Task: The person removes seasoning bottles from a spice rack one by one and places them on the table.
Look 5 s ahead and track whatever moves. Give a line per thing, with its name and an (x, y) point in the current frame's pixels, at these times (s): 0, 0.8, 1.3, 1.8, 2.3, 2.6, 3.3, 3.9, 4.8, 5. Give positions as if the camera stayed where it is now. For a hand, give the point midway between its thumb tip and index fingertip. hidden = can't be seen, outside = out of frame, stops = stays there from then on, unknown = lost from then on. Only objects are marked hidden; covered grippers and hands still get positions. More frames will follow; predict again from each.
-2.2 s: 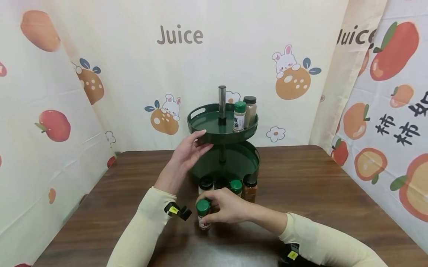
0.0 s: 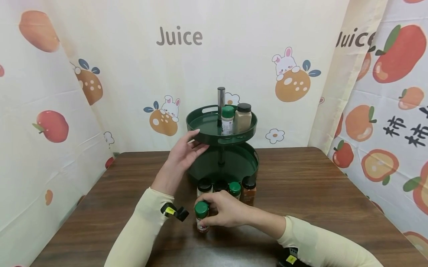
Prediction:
right hand: (197, 219) (196, 220) (197, 219) (200, 208) (212, 182) (222, 166) (244, 134) (244, 117) (232, 118) (232, 118)

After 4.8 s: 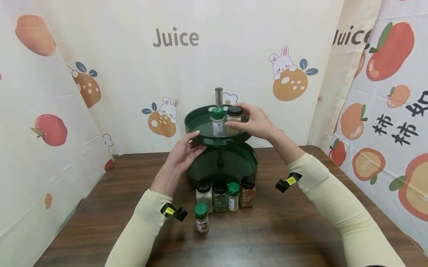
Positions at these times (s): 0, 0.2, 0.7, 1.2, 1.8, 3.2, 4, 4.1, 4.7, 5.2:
black-lidded jar of beige powder: (234, 121) (234, 121) (234, 121) (233, 120) (235, 111) (233, 128) (230, 168) (229, 170) (226, 182) (224, 193)
right hand: (229, 118) (230, 118) (229, 119) (228, 118) (230, 106) (228, 120) (223, 164) (222, 167) (220, 178) (217, 191)

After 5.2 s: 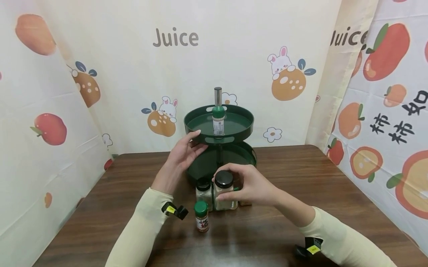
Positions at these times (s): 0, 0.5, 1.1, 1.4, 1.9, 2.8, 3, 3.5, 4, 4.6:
black-lidded jar of beige powder: (223, 191) (222, 201) (219, 211) (218, 212) (218, 215) stops
right hand: (217, 189) (215, 200) (212, 212) (211, 214) (210, 217) (210, 217) (210, 217) (211, 215) (214, 207) (222, 193)

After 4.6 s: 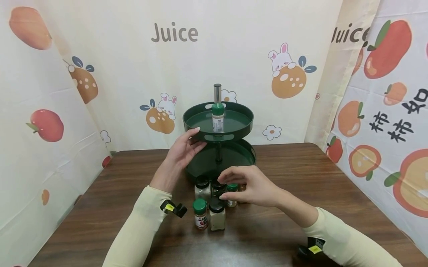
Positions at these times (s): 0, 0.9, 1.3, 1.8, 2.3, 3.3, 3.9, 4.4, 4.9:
right hand: (221, 191) (226, 166) (230, 150) (229, 130) (229, 117) (218, 116) (215, 115) (216, 113) (217, 106)

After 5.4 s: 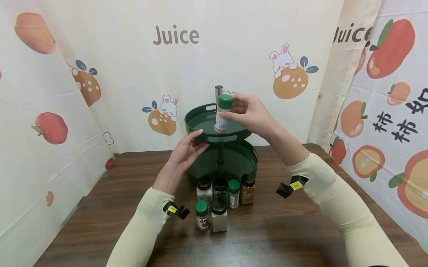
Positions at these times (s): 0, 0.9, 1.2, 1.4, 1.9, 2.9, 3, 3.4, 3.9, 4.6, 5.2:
green-capped shaker with white label: (223, 113) (226, 147) (225, 155) (225, 159) (225, 169) (229, 190) (230, 190) (232, 191) (235, 192) (236, 199) (237, 210)
right hand: (220, 108) (224, 144) (224, 151) (223, 155) (223, 165) (226, 188) (227, 189) (230, 189) (232, 190) (233, 199) (234, 209)

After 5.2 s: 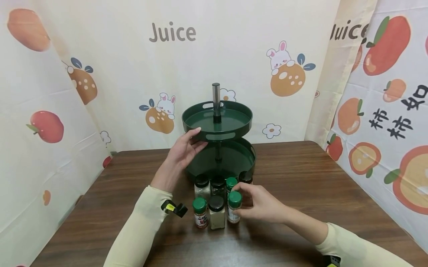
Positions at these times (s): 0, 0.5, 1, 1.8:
left hand: (198, 127) (198, 127) (198, 127) (193, 134)

